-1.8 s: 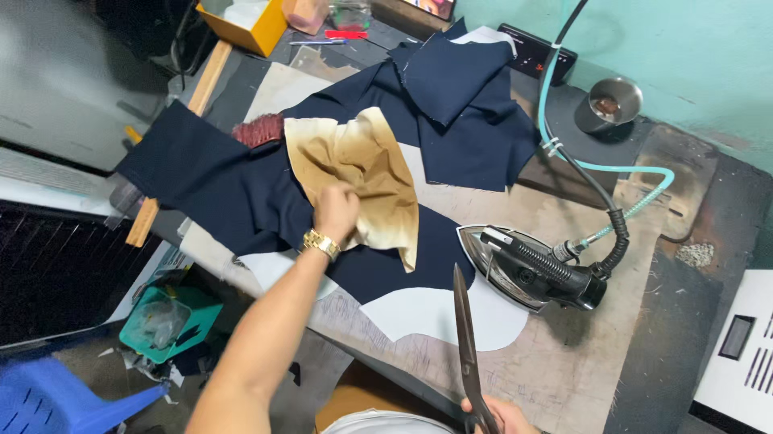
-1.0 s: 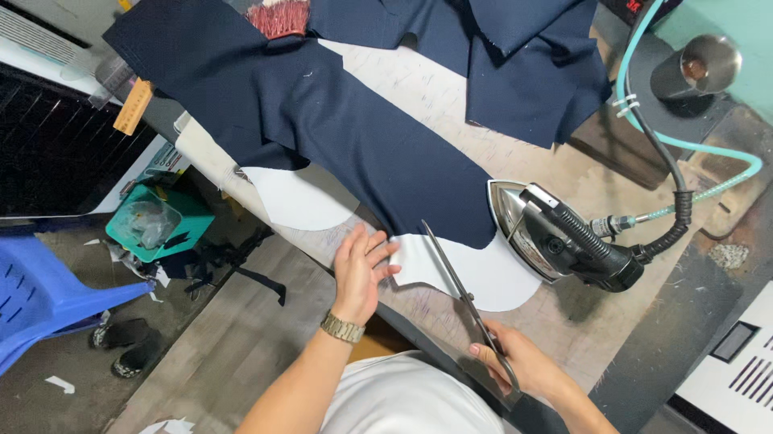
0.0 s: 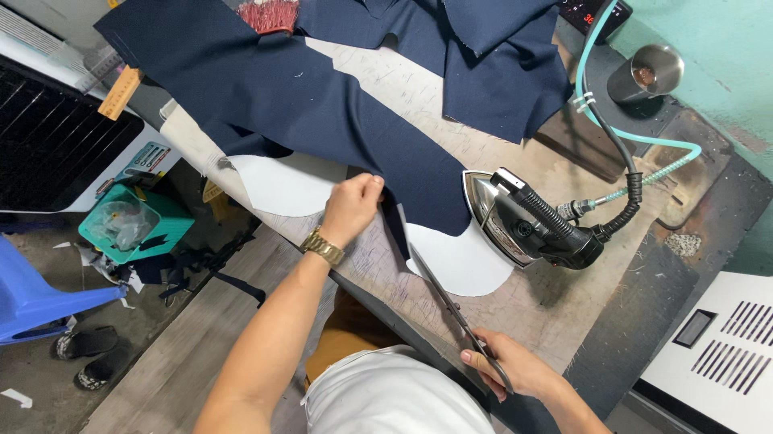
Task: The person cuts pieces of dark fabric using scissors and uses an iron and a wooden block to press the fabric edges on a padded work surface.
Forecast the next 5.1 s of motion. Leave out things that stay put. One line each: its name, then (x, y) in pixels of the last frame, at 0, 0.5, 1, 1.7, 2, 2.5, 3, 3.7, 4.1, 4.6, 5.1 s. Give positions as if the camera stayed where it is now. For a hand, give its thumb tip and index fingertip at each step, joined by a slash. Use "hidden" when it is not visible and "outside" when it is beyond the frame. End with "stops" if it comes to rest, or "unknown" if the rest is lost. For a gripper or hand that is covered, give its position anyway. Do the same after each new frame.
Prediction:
large tailor's scissors: (457, 311) (464, 324) (464, 316) (461, 285) (460, 284) (460, 285) (457, 285) (450, 274) stops
navy fabric piece with curved white facing: (405, 169) (404, 160) (415, 151) (407, 146) stops
left hand: (379, 180)/(376, 203) (406, 219)/(402, 210) (416, 214)/(417, 183) (421, 223)/(426, 184) (422, 223)/(426, 185) (422, 222)/(426, 185) (420, 218)/(426, 183) stops
right hand: (460, 353)/(476, 360) (481, 354)/(464, 363) (477, 352)/(460, 359) (463, 329)/(470, 342) (458, 328)/(465, 340) (456, 330)/(465, 340) (455, 330)/(453, 334) (445, 317)/(444, 322) stops

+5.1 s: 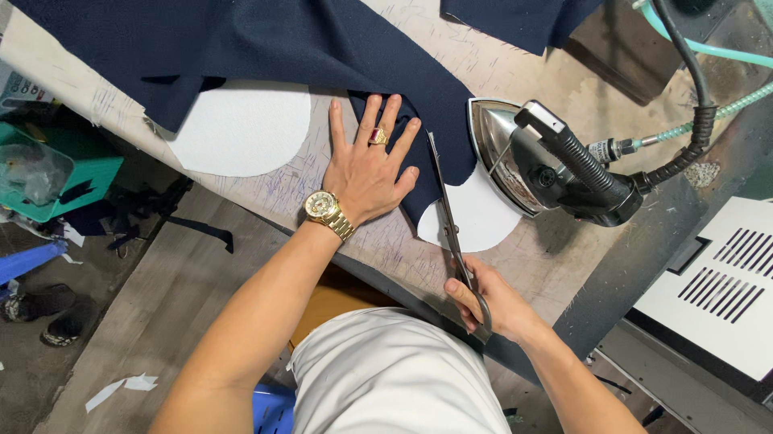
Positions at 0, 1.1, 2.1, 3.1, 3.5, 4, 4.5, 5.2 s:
large tailor's scissors: (453, 234) (592, 318) (603, 267) stops
navy fabric piece with curved white facing: (396, 65) (412, 104) stops
rounded navy fabric piece with white backing: (179, 96) (179, 96) outside hidden (202, 73) (235, 134) (367, 310) outside
left hand: (413, 167)/(419, 120) (293, 258)/(291, 259) outside unknown
right hand: (444, 282)/(444, 278) (548, 336)/(549, 339) (378, 209)/(383, 195) unknown

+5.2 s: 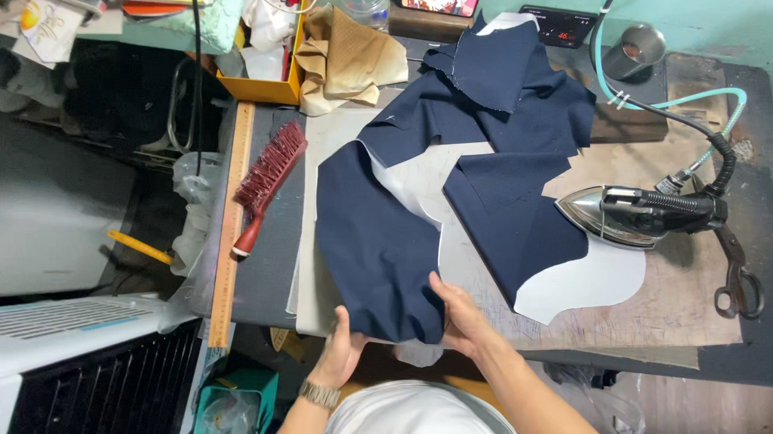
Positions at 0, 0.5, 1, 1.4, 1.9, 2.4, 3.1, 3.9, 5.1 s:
large tailor's scissors: (733, 256) (733, 256) (733, 256) (731, 248) (722, 264) (629, 378) (446, 358) (429, 337) (439, 317)
rounded navy fabric piece with white backing: (380, 247) (380, 276) (372, 270) (386, 244) (392, 245) (376, 244) (367, 240) stops
left hand: (337, 305)/(363, 287) (369, 350)/(374, 338) (343, 362)/(337, 354) (435, 289)/(430, 262) (446, 323)/(448, 299) (447, 345)/(450, 335) (430, 311)/(422, 315) (427, 311)/(419, 314) (422, 304)/(424, 301)
right hand: (430, 273)/(413, 282) (431, 337)/(425, 325) (545, 350)/(531, 344) (735, 303)/(735, 289) (707, 308)/(715, 296) (584, 406)/(586, 397) (437, 401)/(431, 407) (409, 370)/(412, 381) (426, 356)/(424, 365)

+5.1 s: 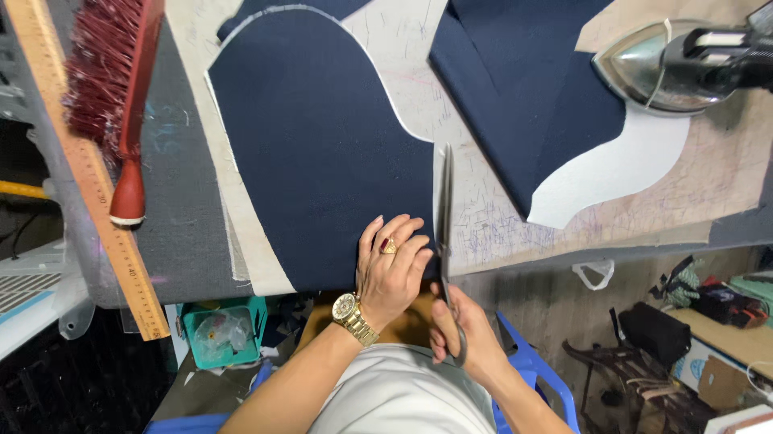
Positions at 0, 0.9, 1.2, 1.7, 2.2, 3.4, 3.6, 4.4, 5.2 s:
large tailor's scissors: (444, 256) (553, 266) (570, 249) (543, 223) (530, 221) (514, 234) (510, 240) (486, 262) (460, 266)
rounded navy fabric piece with white backing: (326, 157) (333, 168) (347, 190) (345, 196) (337, 194) (335, 190) (337, 186) (334, 180) (337, 178)
left hand: (424, 249)/(425, 242) (447, 243)/(421, 241) (432, 270)/(423, 283) (383, 219)/(372, 208) (381, 218)/(370, 206) (382, 218)/(370, 206) (382, 218)/(370, 206) (379, 220)/(369, 202) (434, 211)/(423, 208)
right hand: (434, 304)/(428, 305) (577, 309)/(562, 301) (602, 292)/(590, 294) (581, 260)/(589, 259) (563, 263)/(560, 255) (538, 279)/(549, 275) (531, 285)/(548, 283) (497, 308)/(513, 311) (453, 315)/(473, 323)

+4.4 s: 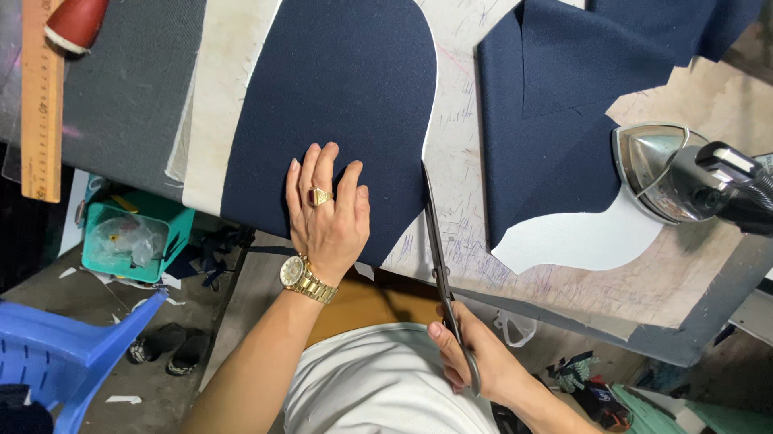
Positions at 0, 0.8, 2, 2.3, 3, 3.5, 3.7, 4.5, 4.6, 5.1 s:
large tailor's scissors: (441, 277) (416, 269) (410, 252) (402, 253) (406, 221) (412, 214) (416, 195) (475, 258) (493, 276) (573, 339)
rounded navy fabric piece with white backing: (332, 121) (337, 119) (331, 110) (330, 109) (332, 101) (332, 101) (333, 96) (290, 133) (275, 136) (294, 125)
red hand brush: (79, 22) (79, 22) (79, 22) (79, 22) (79, 22) (79, 22) (79, 22) (79, 22) (79, 22) outside
left hand: (359, 185)/(358, 163) (420, 200)/(409, 193) (405, 184)/(404, 189) (402, 182)/(404, 186) (395, 179)/(400, 184) (394, 177)/(399, 183) (395, 178)/(399, 181) (330, 165)/(311, 117) (312, 172)/(293, 125) outside/(99, 3)
right hand: (431, 325)/(445, 335) (387, 314)/(403, 330) (379, 298)/(390, 309) (372, 295)/(381, 310) (369, 269)/(381, 280) (381, 265)/(384, 264) (380, 247)/(384, 247) (472, 322)/(440, 297) (480, 341)/(460, 319) (521, 363)/(534, 352)

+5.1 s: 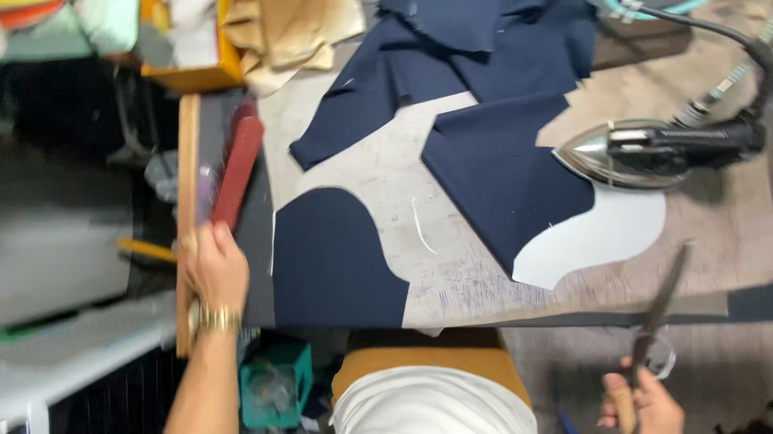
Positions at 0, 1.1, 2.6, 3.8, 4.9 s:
large tailor's scissors: (649, 332) (752, 409) outside stops
red hand brush: (238, 169) (515, 263) (445, 131) stops
black and silver steam iron: (646, 151) (646, 151) (619, 159) (653, 210) (624, 206)
dark wooden pressing block: (640, 43) (640, 43) (585, 72) (593, 89) (457, 236)
left hand: (225, 226)/(228, 237) (436, 279)/(445, 262) (606, 83)/(596, 48) (596, 123)/(599, 87) (474, 254)/(460, 240)
right hand: (610, 375)/(620, 360) (692, 413)/outside (644, 147)/(631, 127) (683, 191)/(694, 185) (632, 217)/(675, 196)

